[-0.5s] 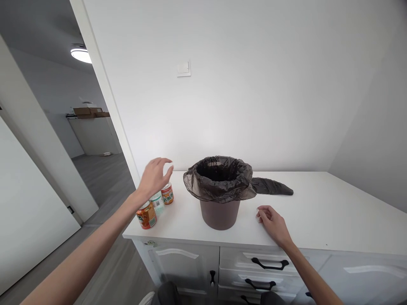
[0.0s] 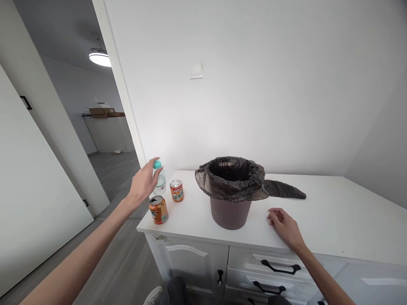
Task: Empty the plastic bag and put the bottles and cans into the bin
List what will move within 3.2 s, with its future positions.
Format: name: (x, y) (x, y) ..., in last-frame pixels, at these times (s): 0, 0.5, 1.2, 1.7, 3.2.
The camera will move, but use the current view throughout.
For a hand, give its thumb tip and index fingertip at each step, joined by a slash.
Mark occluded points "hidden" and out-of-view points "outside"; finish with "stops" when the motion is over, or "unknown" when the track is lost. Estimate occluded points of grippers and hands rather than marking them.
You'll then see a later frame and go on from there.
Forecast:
clear plastic bottle with teal cap: (158, 180) (227, 147) (246, 176) stops
orange can with red and white label: (177, 191) (177, 191) (177, 191) (184, 163) (232, 176)
orange soda can: (158, 210) (158, 210) (158, 210) (158, 210) (220, 151)
left hand: (163, 170)/(161, 162) (229, 138)/(227, 126) (194, 158)/(194, 153) (187, 168)/(181, 158) (231, 158)/(225, 133)

